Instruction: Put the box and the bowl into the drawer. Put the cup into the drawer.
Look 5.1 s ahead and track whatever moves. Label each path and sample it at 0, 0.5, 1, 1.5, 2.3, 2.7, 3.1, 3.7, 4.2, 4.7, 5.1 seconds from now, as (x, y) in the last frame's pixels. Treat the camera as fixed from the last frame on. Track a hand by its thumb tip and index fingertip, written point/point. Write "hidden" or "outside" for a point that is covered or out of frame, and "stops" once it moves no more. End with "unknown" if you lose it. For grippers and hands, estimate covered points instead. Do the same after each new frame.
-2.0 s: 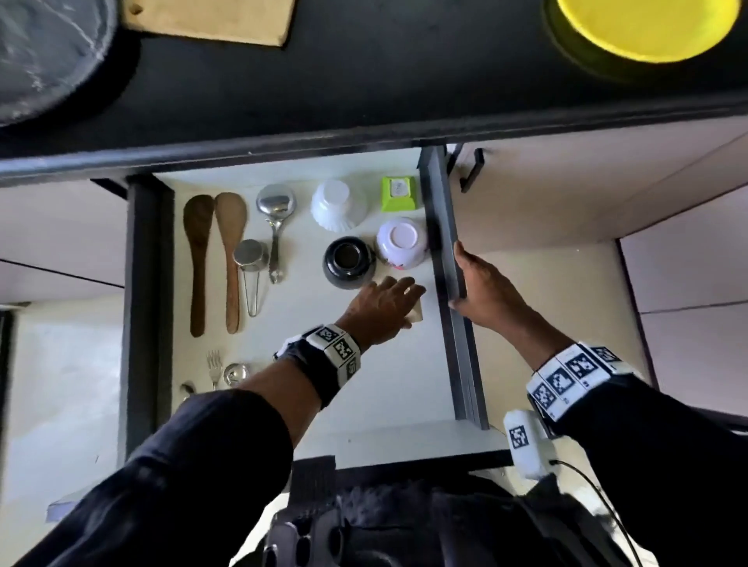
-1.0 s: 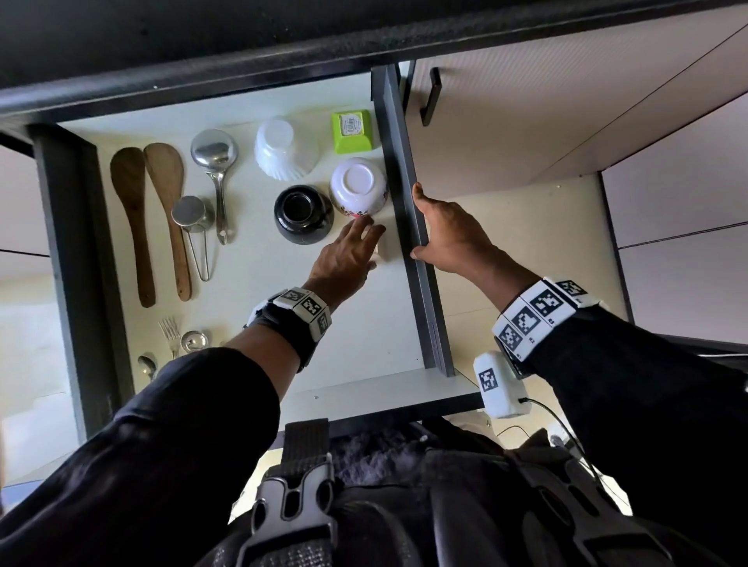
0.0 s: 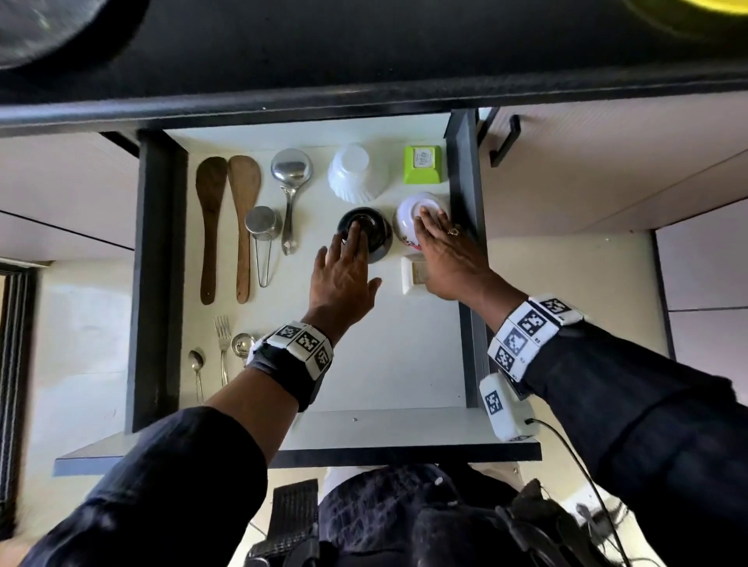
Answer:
red floral mug: hidden hidden outside outside outside outside outside outside outside outside (417, 275)
left hand: (377, 281)/(359, 229) (369, 269)/(352, 223) (352, 220)/(335, 175) (474, 194)/(463, 180) (645, 133)/(629, 113) outside outside outside outside (651, 190)/(647, 127) (401, 391)/(364, 353)
right hand: (437, 262)/(422, 214) (435, 261)/(419, 217) (431, 223)/(437, 174) (673, 179)/(684, 179) outside outside outside outside outside outside (411, 287)/(414, 227)

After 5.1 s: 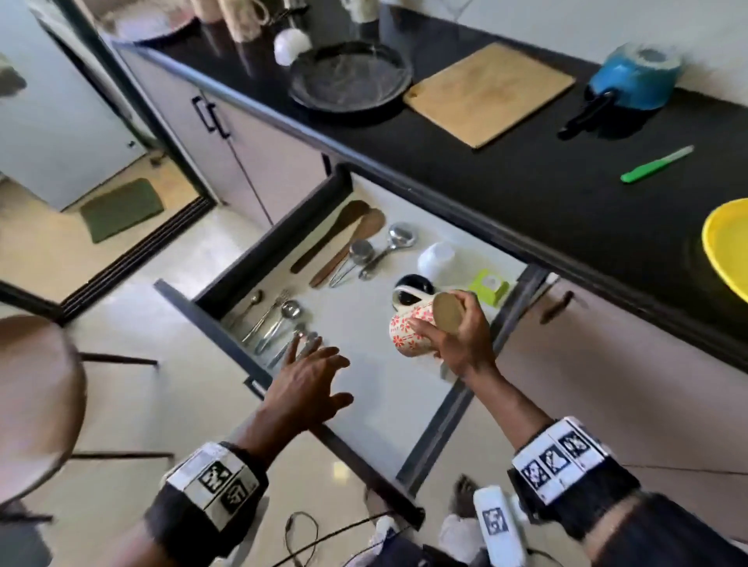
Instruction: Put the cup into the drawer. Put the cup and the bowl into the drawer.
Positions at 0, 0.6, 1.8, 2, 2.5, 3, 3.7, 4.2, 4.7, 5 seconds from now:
red floral mug: (423, 325) (385, 322) (392, 324) stops
red floral mug: (242, 18) (242, 18) (242, 18) (242, 18) (242, 18) (242, 18) (242, 18) (242, 18) outside outside
left hand: (359, 390)/(356, 352) (358, 391)/(347, 364) (460, 498)/(470, 461) outside (331, 504)/(339, 487) (104, 247)/(103, 228) (130, 92)/(128, 68) (220, 14)/outside outside outside
right hand: (412, 322)/(443, 297) (372, 338)/(386, 298) (483, 437)/(498, 412) (508, 503)/(528, 484) (415, 473)/(429, 453) (174, 245)/(182, 236) (195, 53)/(213, 47) (238, 53)/(258, 39) (259, 41)/(277, 16) (260, 43)/(278, 18)

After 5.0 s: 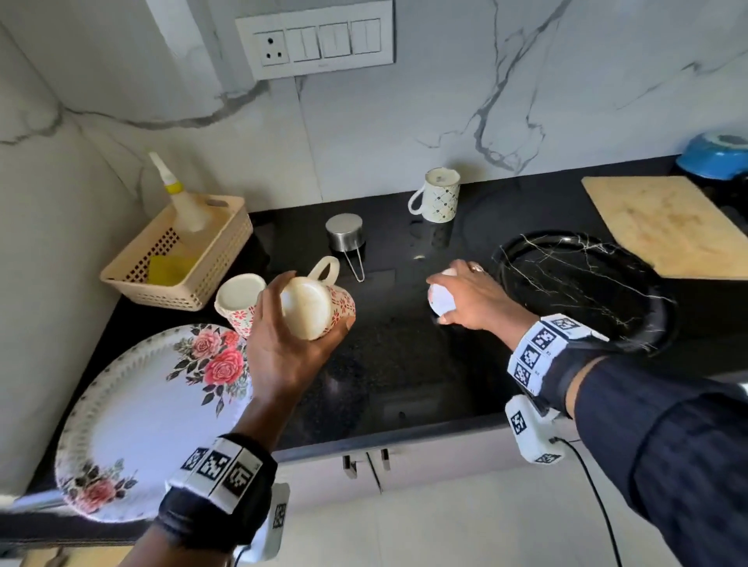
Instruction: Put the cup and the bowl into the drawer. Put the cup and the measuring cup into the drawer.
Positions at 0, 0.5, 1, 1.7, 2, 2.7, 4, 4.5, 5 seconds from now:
red floral mug: (316, 307) (670, 460) outside outside outside outside outside hidden hidden
small white bowl with flower print: (445, 293) outside outside outside outside outside outside stops
left hand: (348, 322)/(293, 276) (708, 513)/(622, 393) outside outside outside outside outside outside (305, 482)/(265, 451)
right hand: (439, 322)/(429, 277) outside outside outside outside outside outside outside (398, 352)/(408, 336)

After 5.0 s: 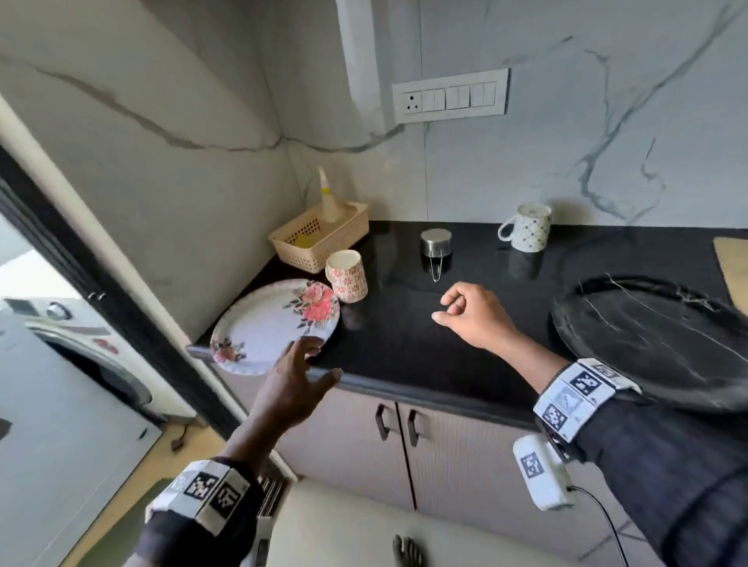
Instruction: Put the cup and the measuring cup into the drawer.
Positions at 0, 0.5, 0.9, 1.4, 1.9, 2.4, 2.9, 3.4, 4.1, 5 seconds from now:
red floral cup: (347, 276) (349, 274) (357, 258) (342, 249) (551, 391) outside outside outside outside outside
large steel measuring cup: (436, 243) (436, 243) (434, 241) (417, 224) (685, 463) outside outside outside outside outside
left hand: (338, 373)/(321, 345) (362, 272)/(333, 245) (367, 250)/(342, 234) (345, 232)/(323, 235) (549, 395)/(528, 346) outside outside outside outside unknown
right hand: (434, 316)/(446, 308) (423, 258)/(430, 248) (422, 249)/(439, 222) (402, 226)/(427, 204) (647, 469)/(680, 405) outside outside outside outside unknown

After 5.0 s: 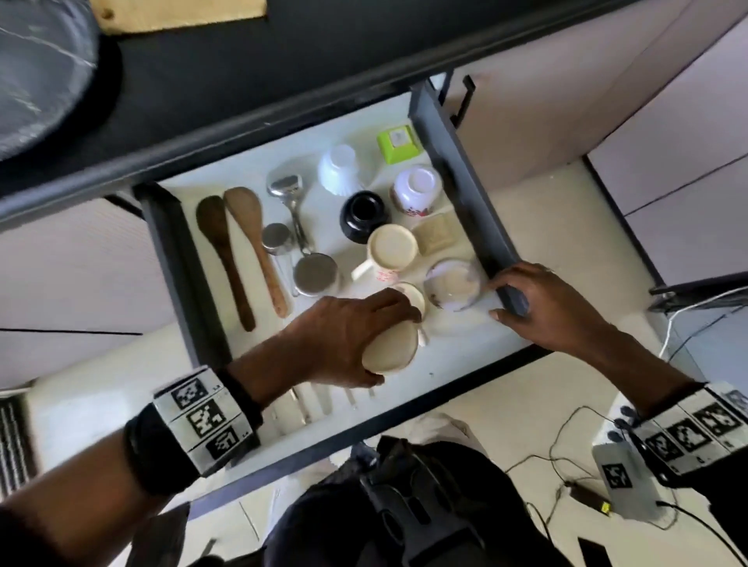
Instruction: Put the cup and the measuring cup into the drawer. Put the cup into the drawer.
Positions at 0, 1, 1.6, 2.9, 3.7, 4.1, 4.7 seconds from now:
red floral cup: (389, 345) (461, 336) (457, 338) hidden hidden hidden (424, 341)
left hand: (381, 386)/(416, 314) (416, 349)/(472, 341) (425, 351)/(483, 315) outside outside outside outside
right hand: (494, 318)/(493, 291) (523, 307)/(515, 294) (511, 303)/(508, 290) outside outside outside outside

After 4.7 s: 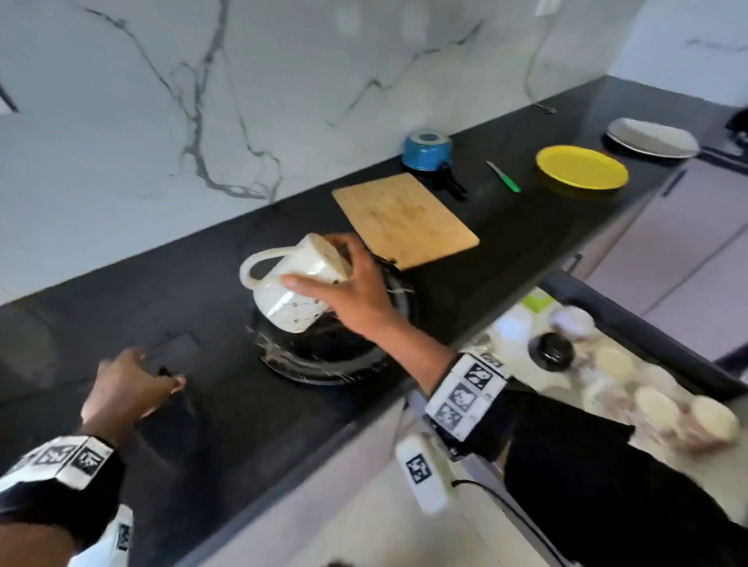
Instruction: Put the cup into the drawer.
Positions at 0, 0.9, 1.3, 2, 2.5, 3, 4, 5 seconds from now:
white mug with black dots: (300, 283) outside (686, 447) (567, 461) (603, 403) (564, 453) (533, 456) (506, 445)
left hand: (201, 388)/(159, 367) (597, 517)/(598, 516) (554, 530)/(539, 513) (527, 496)/(516, 477) (558, 435)/(544, 421) (594, 490)/(530, 431) (570, 470)/(516, 439) (540, 435)/(486, 449)
right hand: (277, 281)/(312, 243) outside (714, 456)/(673, 404) (598, 484)/(546, 447) (634, 426)/(582, 378) (601, 478)/(540, 427) (528, 444)/(484, 432) (531, 437)/(488, 423)

